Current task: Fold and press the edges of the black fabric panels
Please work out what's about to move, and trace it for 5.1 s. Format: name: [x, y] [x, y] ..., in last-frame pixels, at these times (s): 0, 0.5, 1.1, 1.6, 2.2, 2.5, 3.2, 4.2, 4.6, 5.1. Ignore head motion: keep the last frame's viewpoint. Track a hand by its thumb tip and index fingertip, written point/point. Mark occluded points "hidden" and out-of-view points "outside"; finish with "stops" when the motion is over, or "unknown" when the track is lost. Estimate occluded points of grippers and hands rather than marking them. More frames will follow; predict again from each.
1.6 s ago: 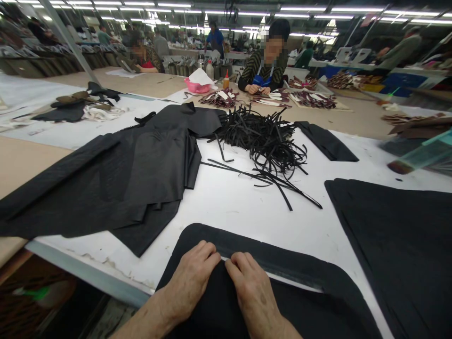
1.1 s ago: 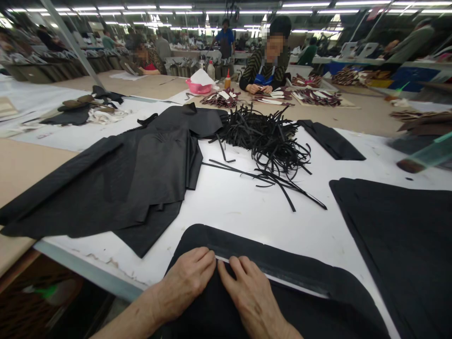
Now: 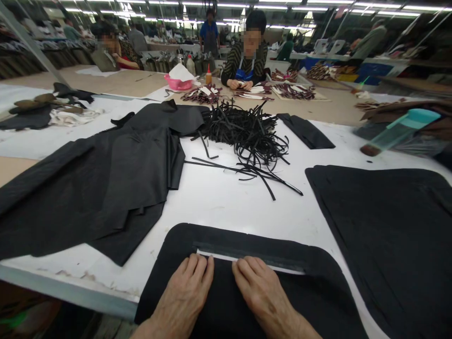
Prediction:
black fabric panel with slit: [240, 292] [244, 295] [249, 294] [258, 300] [249, 291] [244, 287] [242, 284] [246, 289] [247, 293] [251, 288]
left hand: [198, 278]/[213, 258] [226, 284]/[241, 265] [230, 287]/[247, 268] [260, 287]/[265, 270] [269, 285]/[291, 274] [279, 289]/[292, 272] [280, 281]/[296, 271] [254, 276]/[271, 271] [206, 272]/[224, 268] [196, 252]/[206, 258]
right hand: [240, 275]/[230, 270] [256, 281]/[246, 272] [268, 285]/[264, 283] [300, 289]/[289, 284] [325, 281]/[317, 285] [313, 277]/[307, 283] [308, 271]/[308, 275] [312, 273]/[313, 270] [306, 267]/[304, 273] [221, 258]/[217, 260]

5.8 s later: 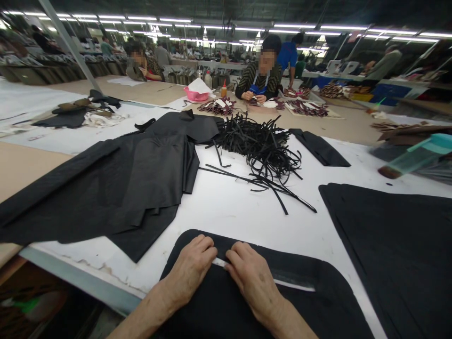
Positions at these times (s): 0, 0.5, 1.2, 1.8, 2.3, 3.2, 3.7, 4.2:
black fabric panel with slit: [263, 301] [258, 300] [253, 301] [253, 303] [252, 305] [255, 304] [254, 300] [261, 301]
left hand: [213, 254]/[215, 263] [210, 250]/[213, 259] [208, 249]/[211, 256] [212, 262]/[228, 257] [199, 261]/[214, 258] [218, 278]/[239, 264] [228, 279]/[251, 264] [247, 282]/[263, 265]
right hand: [230, 263]/[227, 266] [244, 260]/[241, 268] [246, 257]/[242, 263] [249, 256]/[245, 261] [250, 257]/[245, 263] [283, 271]/[282, 278] [288, 266]/[284, 272] [290, 267]/[285, 273]

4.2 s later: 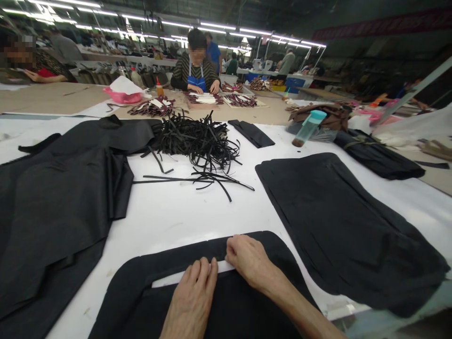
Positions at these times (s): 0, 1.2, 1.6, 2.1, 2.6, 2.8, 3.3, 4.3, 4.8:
black fabric panel with slit: [212, 299] [208, 297] [207, 293] [206, 291] [206, 289] [206, 289] [207, 294] [209, 302] [209, 302]
left hand: [198, 287]/[213, 261] [211, 284]/[226, 262] [217, 281]/[230, 258] [223, 277]/[235, 255] [232, 273]/[244, 253] [238, 272]/[249, 253] [214, 276]/[233, 258] [188, 283]/[208, 266] [193, 281]/[213, 263]
right hand: [234, 252]/[231, 259] [249, 254]/[248, 261] [252, 252]/[252, 257] [253, 246]/[250, 253] [261, 252]/[261, 253] [262, 252]/[263, 253] [260, 253]/[262, 254] [252, 252]/[254, 259] [234, 257]/[233, 261]

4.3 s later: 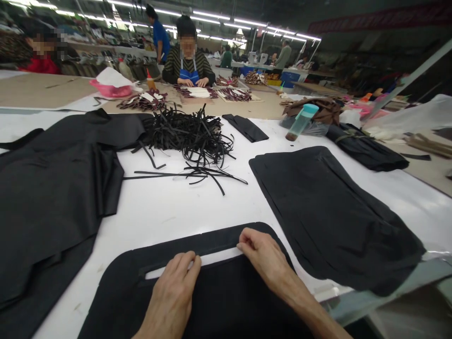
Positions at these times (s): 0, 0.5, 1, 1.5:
left hand: [181, 275]/[201, 259] [186, 274]/[206, 255] [179, 275]/[203, 256] [182, 291]/[200, 270]
right hand: [244, 243]/[245, 250] [226, 248]/[225, 252] [257, 238]/[257, 243] [210, 282]/[202, 277]

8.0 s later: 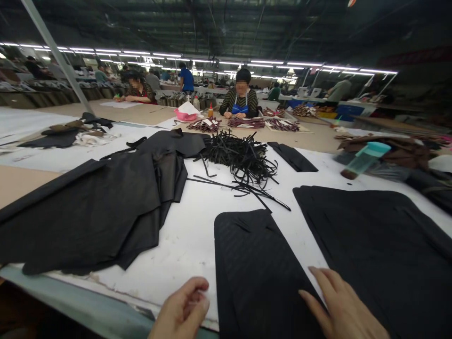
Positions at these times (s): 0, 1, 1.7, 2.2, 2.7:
black fabric panel with slit: [258, 273] [262, 265] [240, 267] [245, 272] [234, 278]
left hand: [211, 292]/[209, 287] [239, 259]/[237, 248] [227, 273]/[235, 267] [235, 287]/[235, 267] [190, 242]/[193, 243]
right hand: [303, 294]/[303, 276] [244, 274]/[240, 279] [243, 258]/[241, 250] [246, 250]/[240, 249] [283, 240]/[281, 253]

